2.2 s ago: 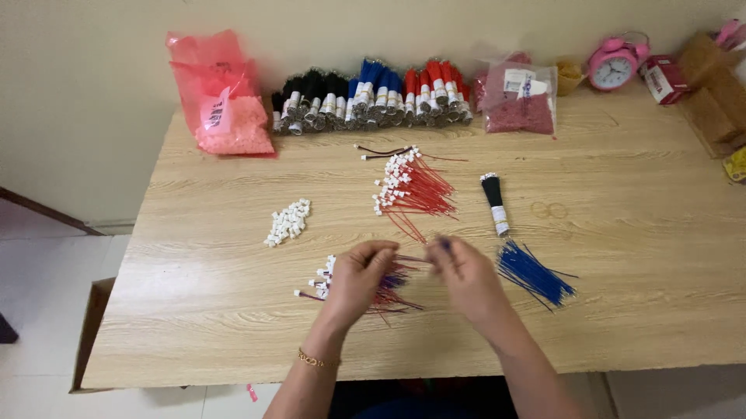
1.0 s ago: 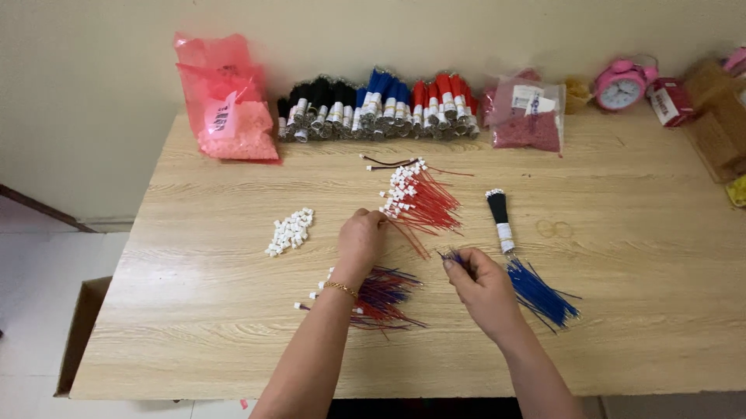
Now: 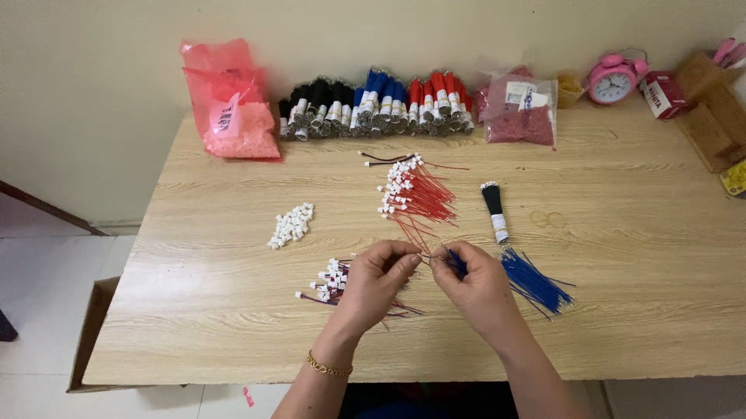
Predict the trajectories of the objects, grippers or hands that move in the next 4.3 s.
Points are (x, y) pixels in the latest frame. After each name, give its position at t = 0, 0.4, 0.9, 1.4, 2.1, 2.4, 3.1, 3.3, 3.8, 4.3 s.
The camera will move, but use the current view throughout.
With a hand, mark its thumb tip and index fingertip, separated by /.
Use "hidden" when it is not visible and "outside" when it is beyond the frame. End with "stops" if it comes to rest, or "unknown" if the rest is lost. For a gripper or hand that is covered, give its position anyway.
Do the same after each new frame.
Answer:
small bunch of blue wires: (456, 262) (449, 266) (446, 267) (440, 266) (427, 266) (448, 239) (445, 235) (439, 228) (440, 246) (457, 256)
red wire with white connector: (417, 256) (416, 260) (417, 263) (415, 261) (410, 259) (383, 254) hidden hidden hidden hidden
red wire with white connector: hidden hidden hidden hidden hidden hidden (412, 225) (405, 209) (416, 241) (421, 247)
left hand: (418, 258)/(419, 252) (408, 253)/(411, 258) (408, 254)/(414, 259) (407, 253)/(413, 258) (402, 257)/(407, 264) (377, 245)/(375, 248) (393, 213)/(394, 212) (396, 208)/(395, 204) (417, 246)/(419, 242) (421, 254)/(421, 243)
right hand: (435, 262)/(433, 257) (430, 267)/(427, 263) (425, 268)/(430, 265) (424, 264)/(427, 264) (413, 265)/(414, 266) (442, 238)/(433, 240) (440, 237)/(438, 236) (434, 231)/(429, 233) (429, 250)/(425, 247) (441, 257)/(440, 253)

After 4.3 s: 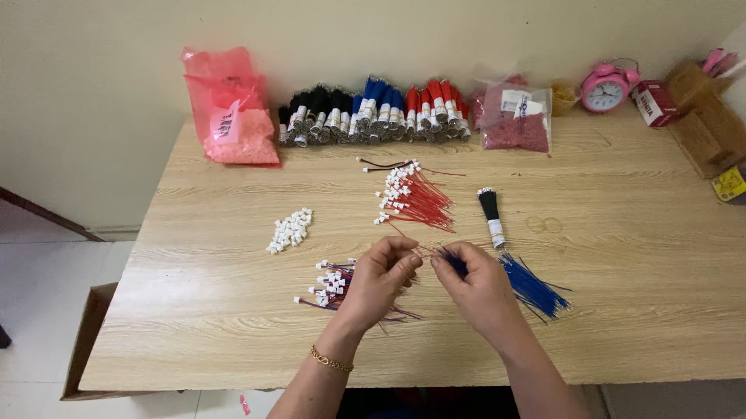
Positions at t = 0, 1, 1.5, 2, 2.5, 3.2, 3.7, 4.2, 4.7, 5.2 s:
small bunch of blue wires: (453, 260) (445, 262) (442, 265) (437, 267) (428, 263) (434, 246) (436, 250) (445, 253) (444, 264) (445, 264)
red wire with white connector: hidden (413, 242) (413, 242) (413, 242) (413, 242) (409, 241) (418, 247) (420, 260) stops
left hand: (418, 258)/(418, 247) (406, 254)/(415, 254) (405, 254)/(414, 253) (406, 254)/(414, 254) (402, 259)/(407, 259) (395, 240)/(393, 236) (409, 249)/(415, 241) (417, 257)/(419, 256) (409, 252)/(421, 252) (409, 254)/(419, 252)
right hand: (437, 260)/(436, 257) (428, 263)/(430, 259) (427, 266)/(430, 267) (427, 265)/(430, 266) (415, 263)/(415, 267) (430, 252)/(429, 247) (432, 252)/(429, 253) (433, 256)/(432, 250) (428, 266)/(430, 264) (428, 266)/(430, 267)

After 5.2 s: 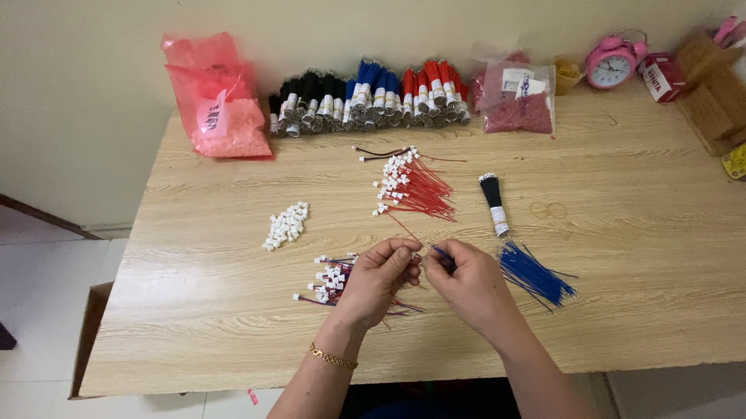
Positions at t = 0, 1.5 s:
small bunch of blue wires: (445, 258) (433, 222)
left hand: (408, 248)/(418, 246) (382, 210)/(382, 212)
right hand: (428, 261)/(430, 262) (435, 227)/(430, 231)

